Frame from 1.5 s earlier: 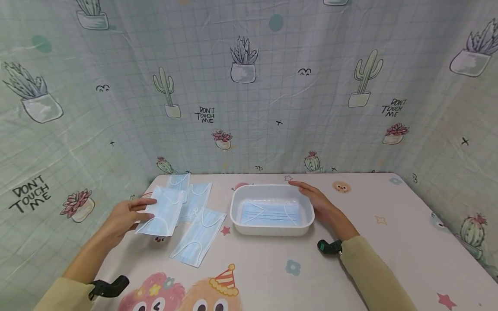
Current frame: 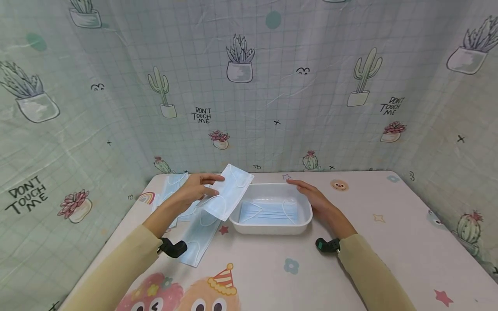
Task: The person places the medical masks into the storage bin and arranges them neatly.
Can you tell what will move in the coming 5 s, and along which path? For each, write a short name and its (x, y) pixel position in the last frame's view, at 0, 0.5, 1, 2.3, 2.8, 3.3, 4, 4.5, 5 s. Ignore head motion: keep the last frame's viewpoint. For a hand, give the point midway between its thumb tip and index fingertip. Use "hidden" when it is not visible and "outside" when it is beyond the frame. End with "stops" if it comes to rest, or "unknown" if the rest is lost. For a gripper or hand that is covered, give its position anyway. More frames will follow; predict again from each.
light blue medical mask: (228, 192) (243, 190) (261, 195) (270, 211) stops
left hand: (219, 186) (239, 183) (258, 187) (269, 202) (267, 202) (269, 200) (268, 195) (250, 185) (201, 191)

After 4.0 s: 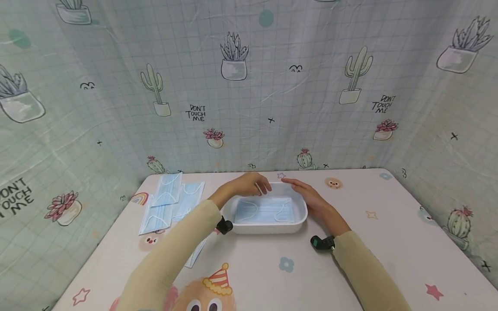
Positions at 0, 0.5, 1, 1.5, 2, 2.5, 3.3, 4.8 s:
light blue medical mask: (198, 247) (198, 247) (198, 247) (198, 247) (188, 239) (188, 239) (187, 219) (178, 213)
left hand: (262, 193) (244, 182) (195, 189) (185, 205) (184, 221) (183, 223) (179, 209) (179, 209)

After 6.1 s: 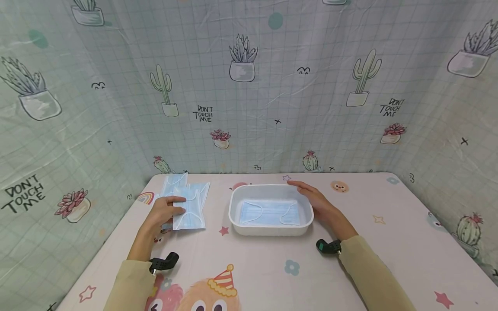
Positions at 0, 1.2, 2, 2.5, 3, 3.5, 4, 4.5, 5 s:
light blue medical mask: (188, 206) (191, 198) (196, 195) (198, 194) (202, 193) (208, 194) (219, 194) (234, 191) (253, 190)
left hand: (183, 207) (187, 194) (192, 191) (193, 189) (197, 189) (203, 189) (215, 190) (231, 187) (251, 187)

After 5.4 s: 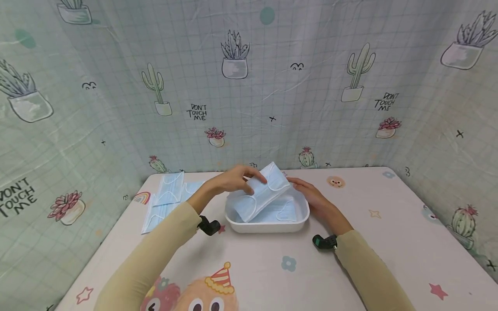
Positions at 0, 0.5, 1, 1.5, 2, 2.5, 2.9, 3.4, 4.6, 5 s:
light blue medical mask: (261, 192) (266, 201) (268, 204) stops
left hand: (258, 189) (264, 198) (267, 200) (266, 202) (267, 197) (268, 193) (261, 189) (219, 183) (149, 198) (147, 207)

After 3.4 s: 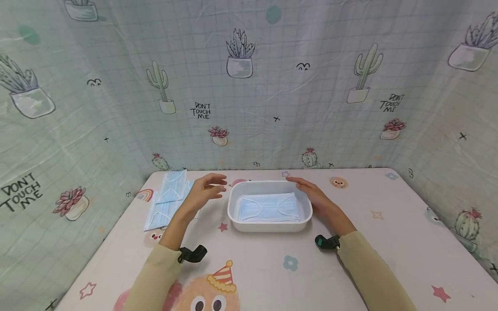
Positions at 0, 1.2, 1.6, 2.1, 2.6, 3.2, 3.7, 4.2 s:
light blue medical mask: (163, 209) (163, 209) (163, 209) (166, 208) (160, 209) (151, 200) (152, 188) (165, 181)
left hand: (223, 182) (152, 196) (149, 205) (150, 205) (149, 204) (144, 195) (142, 183) (155, 179)

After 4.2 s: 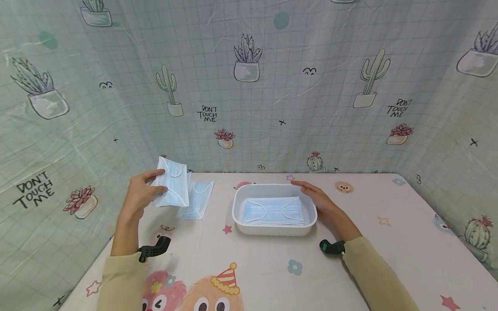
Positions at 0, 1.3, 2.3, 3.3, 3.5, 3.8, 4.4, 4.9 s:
light blue medical mask: (172, 182) (192, 179) (205, 179) (216, 181) (218, 182) (222, 183) (227, 185) (228, 186)
left hand: (161, 180) (182, 178) (196, 178) (207, 180) (209, 180) (212, 180) (217, 182) (219, 183)

